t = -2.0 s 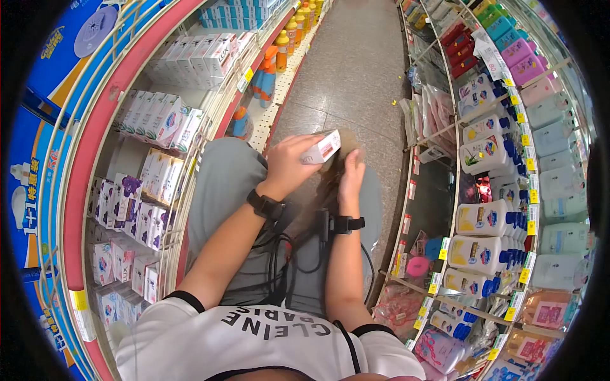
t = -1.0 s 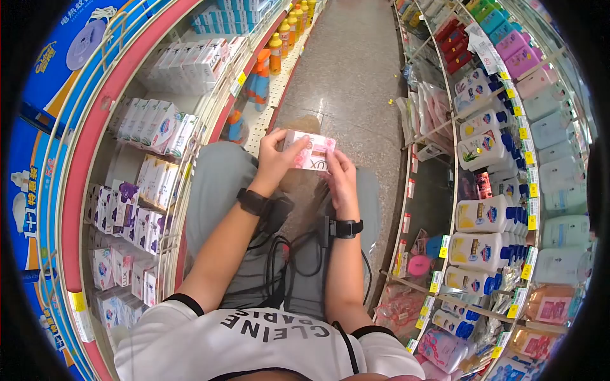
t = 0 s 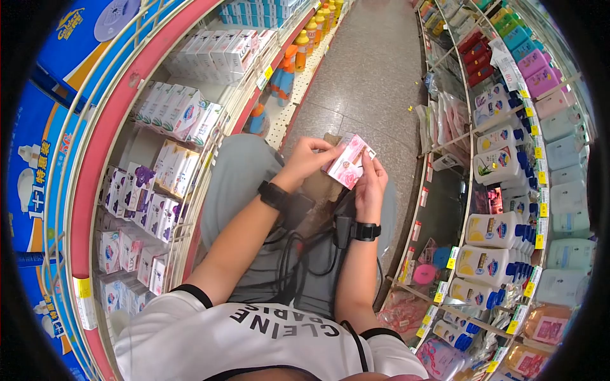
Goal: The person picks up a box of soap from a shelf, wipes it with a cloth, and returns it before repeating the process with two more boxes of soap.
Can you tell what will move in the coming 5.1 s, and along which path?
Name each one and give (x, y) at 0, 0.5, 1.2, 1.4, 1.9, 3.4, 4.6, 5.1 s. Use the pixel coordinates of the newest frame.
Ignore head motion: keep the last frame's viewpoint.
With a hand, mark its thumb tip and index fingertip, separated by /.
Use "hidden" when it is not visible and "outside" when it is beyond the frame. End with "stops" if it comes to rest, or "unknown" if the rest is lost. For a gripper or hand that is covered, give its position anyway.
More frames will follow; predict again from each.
pink LUX soap box: (350, 161) (343, 137) (353, 154) (349, 150) (344, 145) (355, 152) (347, 143) (347, 147)
brown cleaning cloth: (324, 176) (320, 163) (324, 170) (327, 173) (323, 171) (330, 167) (325, 169) (324, 173)
left hand: (340, 151)/(337, 157) (327, 132)/(333, 138) (339, 141)/(337, 142) (335, 137)/(335, 139) (325, 129)/(331, 136) (338, 144)/(337, 144) (326, 131)/(335, 142) (327, 132)/(337, 144)
right hand: (368, 153)/(361, 148) (347, 157)/(354, 144) (377, 158)/(385, 153) (375, 156)/(379, 148) (374, 154)/(363, 149) (379, 157)/(371, 146) (373, 152)/(366, 138) (354, 160)/(363, 136)

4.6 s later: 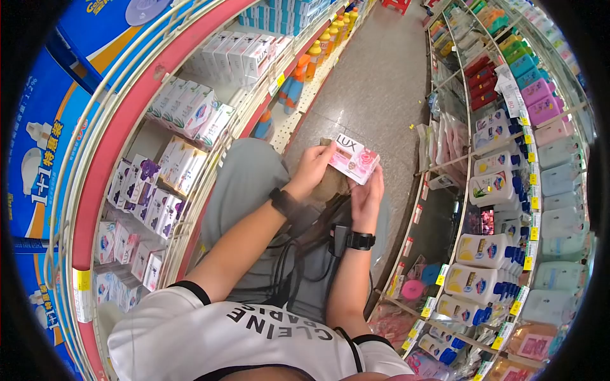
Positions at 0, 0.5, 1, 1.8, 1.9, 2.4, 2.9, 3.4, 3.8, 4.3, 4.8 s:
pink LUX soap box: (354, 158) (353, 162) (358, 153) (346, 153) (348, 156) (361, 166) (354, 183) (155, 257) (116, 264) (118, 253) (117, 257)
brown cleaning cloth: (330, 181) (329, 185) (331, 170) (334, 184) (337, 187) (325, 142) (327, 187) (331, 170) (311, 163) stops
left hand: (335, 145)/(341, 155) (335, 145)/(344, 158) (335, 144)/(342, 142) (327, 136)/(348, 143) (329, 136)/(351, 144) (352, 172)/(342, 140) (353, 190)/(344, 169) (163, 264)/(137, 250) (121, 270)/(100, 258) (132, 268)/(120, 259) (107, 253)/(95, 250)
right hand: (378, 169)/(371, 155) (360, 175)/(369, 153) (374, 171)/(373, 162) (352, 171)/(367, 162) (352, 174)/(376, 160) (386, 179)/(368, 157) (346, 183)/(354, 167) (350, 156)/(353, 152) (324, 151)/(327, 147) stops

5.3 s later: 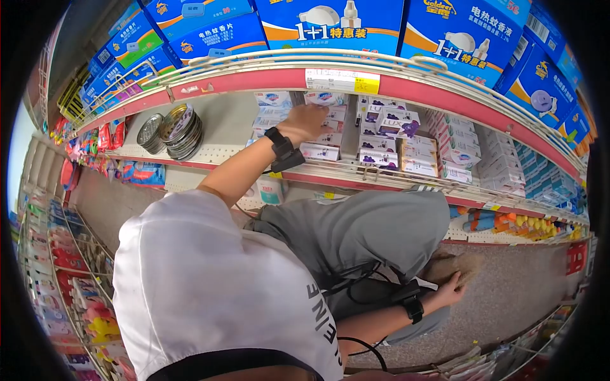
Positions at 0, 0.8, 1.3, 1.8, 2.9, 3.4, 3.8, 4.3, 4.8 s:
brown cleaning cloth: (451, 268) (450, 269) (450, 267) (451, 267) (451, 279) (452, 280) (468, 285) (433, 296) (450, 293)
white and gold Safeguard soap box: (418, 168) (418, 168) (418, 168) (418, 168) (422, 167) (435, 162) (485, 258) (480, 288) (474, 276)
white and pink Safeguard soap box: (324, 98) (326, 99) (326, 123) stops
left hand: (330, 128)/(322, 113) (324, 96)/(326, 79) (317, 121)/(327, 104) (342, 128)/(349, 109) (404, 161)/(439, 172) (414, 158)/(457, 157) (457, 254)/(511, 231) (479, 282)/(502, 271) (490, 263)/(482, 277)
right hand: (462, 271)/(465, 276) (461, 273)/(463, 275) (461, 272)/(464, 275) (459, 272)/(461, 274) (460, 282)/(465, 284) (461, 284)/(465, 286) (468, 293)/(474, 289) (453, 312)/(462, 302) (460, 303)/(466, 303)

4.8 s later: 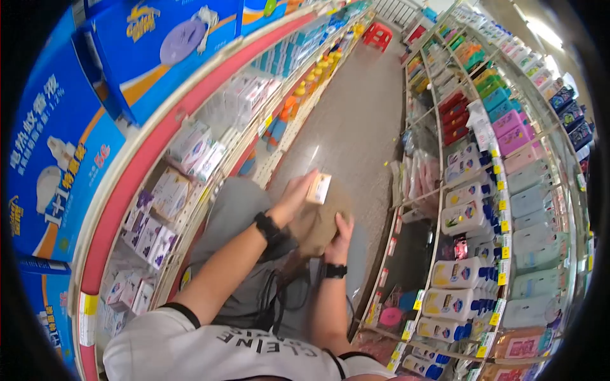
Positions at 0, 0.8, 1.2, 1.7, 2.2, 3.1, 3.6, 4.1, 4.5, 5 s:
brown cleaning cloth: (321, 219) (323, 233) (333, 229) (327, 228) (331, 232) (337, 228) (347, 221) (332, 235) (333, 232) (321, 233)
white and gold Safeguard soap box: (317, 189) (329, 198) (326, 196) (328, 200) (335, 210) (330, 217) (318, 205) (338, 211) (336, 205) (331, 193)
left hand: (314, 171)/(324, 182) (318, 177)/(330, 184) (322, 180)/(320, 174) (324, 185)/(324, 189) (334, 206)/(327, 194) (333, 237)/(330, 198) (319, 226)/(312, 191) (339, 231)/(336, 198) (341, 230)/(340, 196) (334, 218)/(330, 185)
right hand: (337, 215)/(341, 203) (347, 212)/(347, 205) (347, 215)/(352, 207) (347, 215)/(349, 204) (351, 214)/(354, 204) (347, 213)/(349, 206) (353, 215)/(357, 210) (349, 211)/(353, 204) (356, 212)/(356, 203) (341, 214)/(332, 204)

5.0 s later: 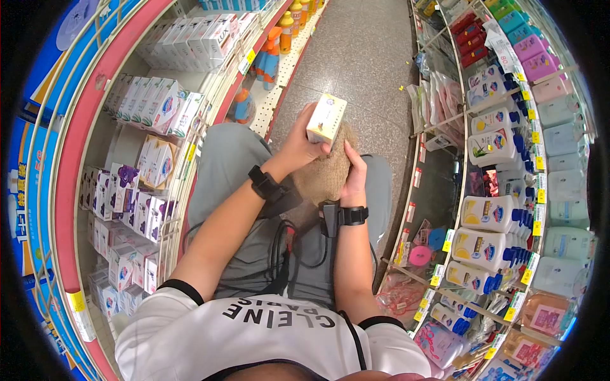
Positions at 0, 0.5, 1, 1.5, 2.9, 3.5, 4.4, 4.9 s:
brown cleaning cloth: (325, 170) (327, 166) (336, 177) (347, 163) (341, 155) (320, 154) (328, 172) (353, 127)
white and gold Safeguard soap box: (326, 119) (305, 111) (327, 147) (330, 145) (322, 133) (304, 114) (338, 138) (338, 158)
left hand: (331, 149)/(326, 110) (289, 92)/(312, 95) (328, 139)/(318, 150) (326, 125)/(325, 148) (332, 128)/(323, 123) (308, 106)/(301, 109) (335, 139)/(331, 125) (339, 145)/(337, 142)
right hand: (346, 144)/(335, 133) (349, 144)/(343, 134) (353, 147)/(346, 138) (359, 144)/(355, 134) (335, 145)/(346, 139) (311, 155)/(318, 143) (355, 141)/(352, 131) (364, 145)/(346, 132)

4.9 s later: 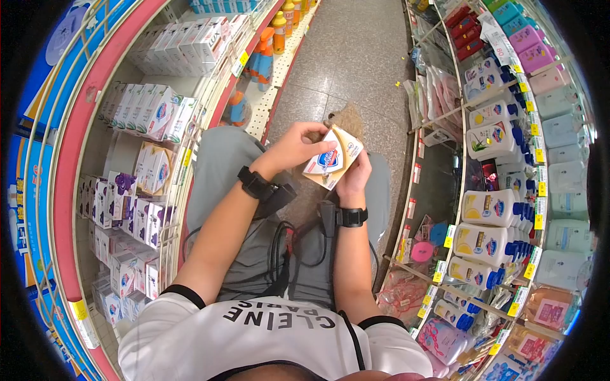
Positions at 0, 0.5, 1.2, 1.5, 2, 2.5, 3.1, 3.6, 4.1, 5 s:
brown cleaning cloth: (348, 126) (336, 114) (312, 103) (311, 98) (308, 99) (320, 129) (330, 137) (317, 147) (305, 151) (328, 162)
white and gold Safeguard soap box: (334, 157) (334, 149) (325, 135) (328, 130) (366, 130) (360, 131) (363, 130) (352, 129) (345, 129) (327, 105)
left hand: (334, 145)/(332, 141) (331, 146)/(321, 133) (324, 129)/(312, 120) (324, 123)/(312, 119) (304, 118)/(307, 99) (322, 142)/(320, 111) (333, 156)/(332, 144) (317, 127)/(312, 121) (322, 128)/(319, 123) (328, 125)/(333, 121)
right hand: (360, 143)/(341, 131) (346, 140)/(354, 122) (325, 139)/(331, 127) (325, 139)/(328, 130) (374, 142)/(359, 128) (367, 141)/(350, 125) (368, 141)/(353, 128) (359, 138)/(343, 133) (352, 138)/(340, 130) (336, 119)/(329, 99)

